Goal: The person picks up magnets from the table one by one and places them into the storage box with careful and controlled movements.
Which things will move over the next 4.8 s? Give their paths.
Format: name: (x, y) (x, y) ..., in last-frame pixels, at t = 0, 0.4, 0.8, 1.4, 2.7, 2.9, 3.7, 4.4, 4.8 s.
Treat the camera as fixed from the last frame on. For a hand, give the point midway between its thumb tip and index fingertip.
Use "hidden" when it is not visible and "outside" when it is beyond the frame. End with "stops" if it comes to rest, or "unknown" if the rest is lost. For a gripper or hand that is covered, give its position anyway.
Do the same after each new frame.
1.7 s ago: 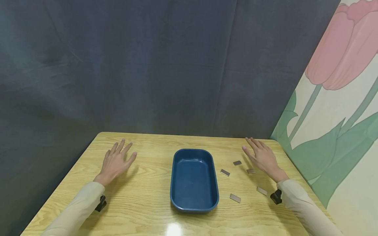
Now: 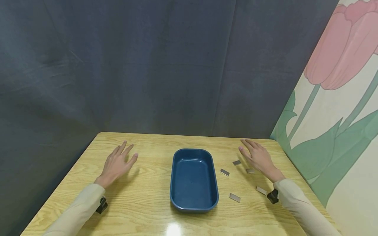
left hand: (139, 150) (140, 151) (140, 151) (142, 152) (148, 154) (149, 154) (153, 155) (156, 158) (158, 159)
right hand: (245, 145) (243, 145) (242, 146) (240, 149) (233, 154) (232, 155) (230, 159) (229, 162) (229, 163)

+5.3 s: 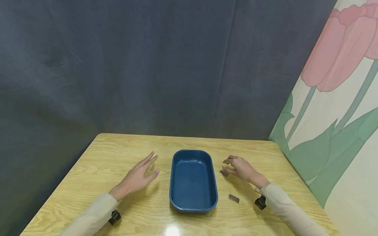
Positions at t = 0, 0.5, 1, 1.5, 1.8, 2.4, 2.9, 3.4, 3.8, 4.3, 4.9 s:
right hand: (228, 166) (228, 170) (228, 173) stops

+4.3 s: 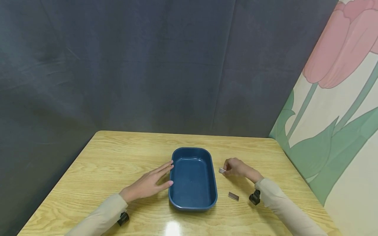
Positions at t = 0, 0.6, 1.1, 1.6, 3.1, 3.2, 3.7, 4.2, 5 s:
small rectangular metal magnet: (223, 171) (222, 172) (221, 172) (221, 169) (218, 159) (218, 158) (215, 157) (211, 155) (205, 158)
right hand: (229, 173) (229, 173) (228, 172) (227, 169) (225, 158) (225, 158) (222, 156) (218, 154) (211, 155)

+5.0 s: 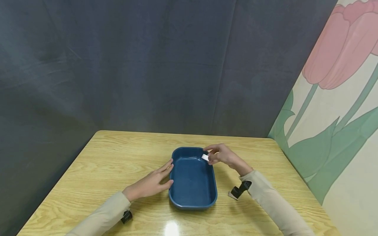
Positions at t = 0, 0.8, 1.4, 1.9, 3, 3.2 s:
small rectangular metal magnet: (206, 157) (200, 158) (194, 161) (190, 161) (181, 162) (180, 163)
right hand: (211, 154) (203, 155) (198, 157) (193, 157) (185, 159) (184, 160)

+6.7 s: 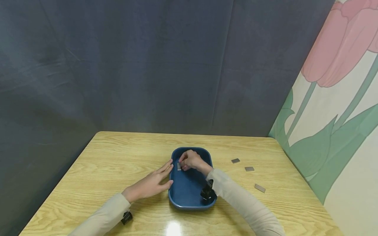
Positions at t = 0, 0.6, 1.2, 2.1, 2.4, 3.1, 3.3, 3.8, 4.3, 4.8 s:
right hand: (184, 163) (185, 163) (187, 163) (190, 161) (191, 160) (195, 160) (195, 161) (197, 161) (200, 160) (203, 160)

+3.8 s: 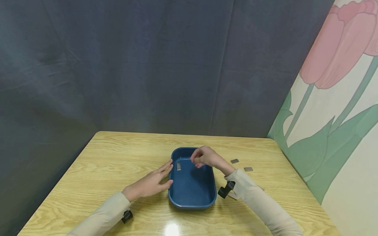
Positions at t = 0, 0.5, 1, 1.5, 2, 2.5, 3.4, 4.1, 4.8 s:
right hand: (197, 161) (199, 160) (203, 161) (206, 162) (211, 161) (216, 162) (226, 177) (229, 186) (232, 193)

